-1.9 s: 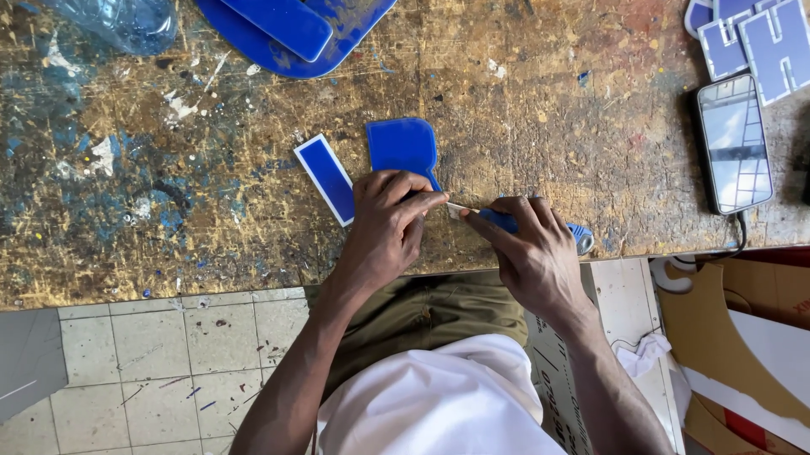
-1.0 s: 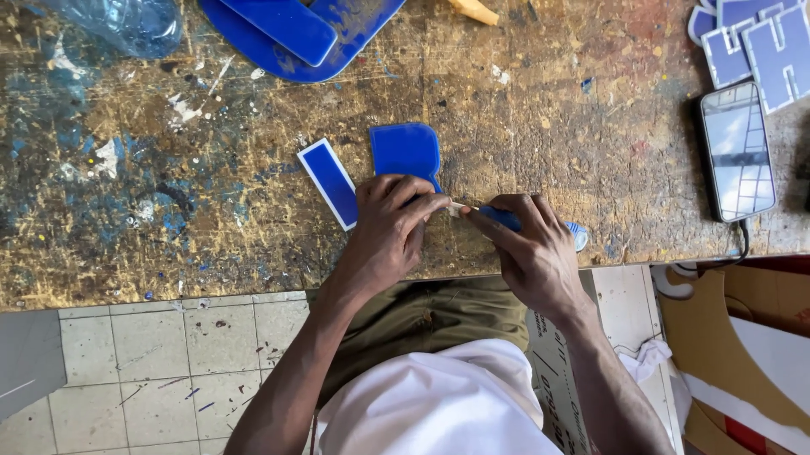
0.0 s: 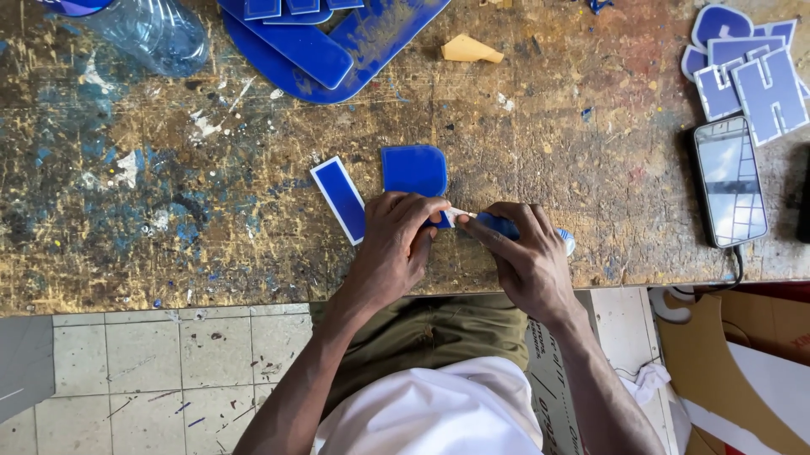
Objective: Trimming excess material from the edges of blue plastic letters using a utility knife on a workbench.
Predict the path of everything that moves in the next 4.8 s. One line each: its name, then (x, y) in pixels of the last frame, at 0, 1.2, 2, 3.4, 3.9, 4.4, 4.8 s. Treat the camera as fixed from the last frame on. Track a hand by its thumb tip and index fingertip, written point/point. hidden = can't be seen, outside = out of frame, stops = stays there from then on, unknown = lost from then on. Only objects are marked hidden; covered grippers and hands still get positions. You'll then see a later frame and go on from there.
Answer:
blue utility knife: (509, 229) (477, 256) (478, 260) (589, 213) (547, 194) stops
blue plastic letter R: (415, 185) (414, 168) (445, 182) (449, 177) (444, 180) (438, 177) (442, 185)
left hand: (427, 226)/(451, 206) (431, 210)/(438, 178) (444, 198)/(467, 160) (461, 179)/(460, 147) (458, 183)/(467, 176) (460, 189)/(488, 164) (469, 177)/(480, 178)
right hand: (493, 238)/(465, 228) (450, 180)/(448, 181) (487, 164)/(485, 168) (590, 238)/(567, 210) (566, 218)/(528, 205) stops

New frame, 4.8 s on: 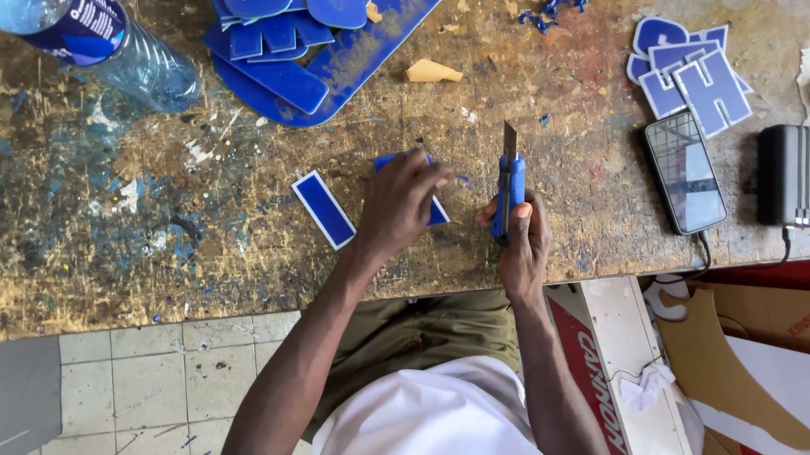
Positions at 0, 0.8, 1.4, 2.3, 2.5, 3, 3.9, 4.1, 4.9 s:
blue utility knife: (510, 187) (519, 188) (522, 189) (553, 193) (540, 214) (489, 211) stops
blue letter I with white border: (324, 210) (324, 210) (324, 210) (324, 210) (324, 210) (329, 216) (422, 191) stops
small curled blue trimming: (462, 179) (497, 163) (494, 173) (490, 185) (490, 185) hidden hidden hidden hidden
left hand: (439, 180)/(450, 181) (497, 154)/(477, 167) (507, 163)/(509, 168) (443, 228)/(419, 168) (430, 237)/(405, 167) (357, 257)/(335, 193) (437, 234)/(430, 169) (435, 231)/(432, 167) (430, 227)/(431, 165)
right hand: (528, 209)/(494, 205) (535, 213)/(505, 199) (539, 213)/(506, 203) (550, 226)/(537, 173) (547, 223)/(544, 196) (468, 211)/(488, 174) (461, 199)/(478, 176) (458, 193)/(469, 172) (462, 190)/(468, 172)

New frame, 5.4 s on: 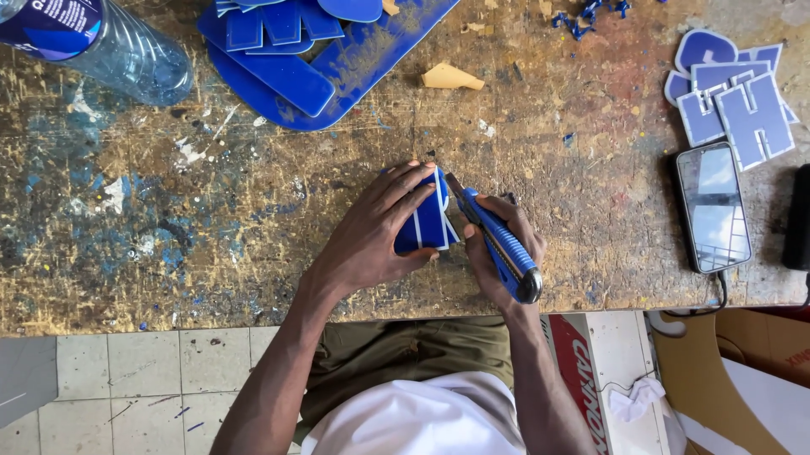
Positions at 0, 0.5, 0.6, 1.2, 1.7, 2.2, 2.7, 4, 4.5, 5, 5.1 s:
blue utility knife: (496, 240) (496, 242) (497, 242) (496, 235) (508, 193) (507, 203) (498, 234) (489, 268) (535, 259) (524, 235) (519, 237)
left hand: (435, 250)/(440, 186) (437, 251)/(441, 186) (438, 250)/(441, 188) (439, 248)/(442, 189) (443, 254)/(441, 193) (445, 254)/(442, 196) (444, 253)/(441, 195) (441, 251)/(441, 192) (439, 254)/(440, 193) (434, 256)/(426, 173) (432, 259)/(423, 177)
right hand: (472, 222)/(481, 201) (475, 222)/(483, 202) (474, 222)/(482, 203) (470, 222)/(471, 198) (465, 175)/(462, 165) (469, 182)/(461, 172) (467, 207)/(461, 194) (463, 240)/(461, 228) (519, 229)/(528, 220) (501, 230)/(530, 200) (495, 232)/(522, 204)

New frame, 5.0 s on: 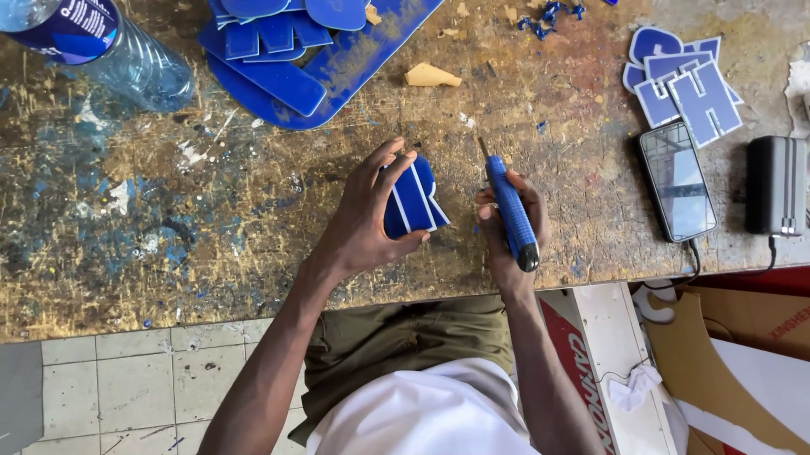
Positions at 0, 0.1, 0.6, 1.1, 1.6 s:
blue utility knife: (509, 209) (504, 211) (490, 252) (495, 185) (490, 187)
blue plastic letter R: (414, 197) (414, 197) (397, 190) (402, 184) (402, 181)
blue letter I with white border: (411, 198) (409, 198) (376, 200) stops
left hand: (427, 236)/(414, 155) (425, 239)/(412, 158) (393, 243)/(398, 175) (418, 211)/(412, 171) (416, 204)/(411, 170)
right hand: (487, 206)/(511, 176) (482, 209)/(504, 181) (459, 231)/(494, 217) (446, 175)/(442, 154) (443, 171)/(438, 159)

